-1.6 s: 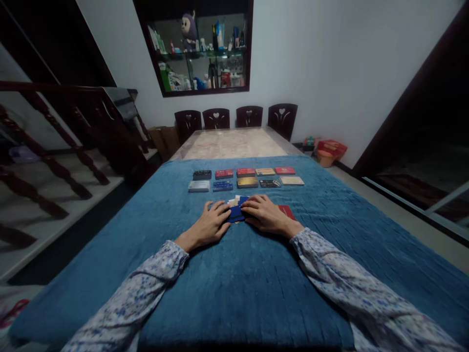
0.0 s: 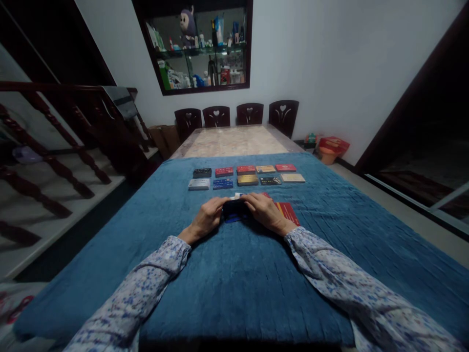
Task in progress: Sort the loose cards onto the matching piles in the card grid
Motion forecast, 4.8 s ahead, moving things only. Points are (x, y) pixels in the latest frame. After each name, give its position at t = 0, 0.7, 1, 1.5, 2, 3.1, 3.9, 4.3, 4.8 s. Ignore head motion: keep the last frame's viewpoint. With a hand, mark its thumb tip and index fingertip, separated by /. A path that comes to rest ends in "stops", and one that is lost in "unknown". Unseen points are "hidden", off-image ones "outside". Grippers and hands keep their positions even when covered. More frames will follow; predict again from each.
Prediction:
small stack of blue cards: (234, 206) (233, 203) (233, 202) (231, 202) (228, 199) (221, 182) stops
left hand: (220, 208)/(231, 201) (220, 209)/(232, 197) (220, 207)/(231, 193) (223, 211)/(230, 191) (221, 208)/(227, 192) (214, 189)/(219, 183) (213, 190)/(218, 187) stops
right hand: (247, 202)/(237, 199) (247, 205)/(234, 194) (246, 207)/(233, 192) (244, 207)/(233, 193) (240, 203)/(230, 194) (232, 186)/(227, 183) stops

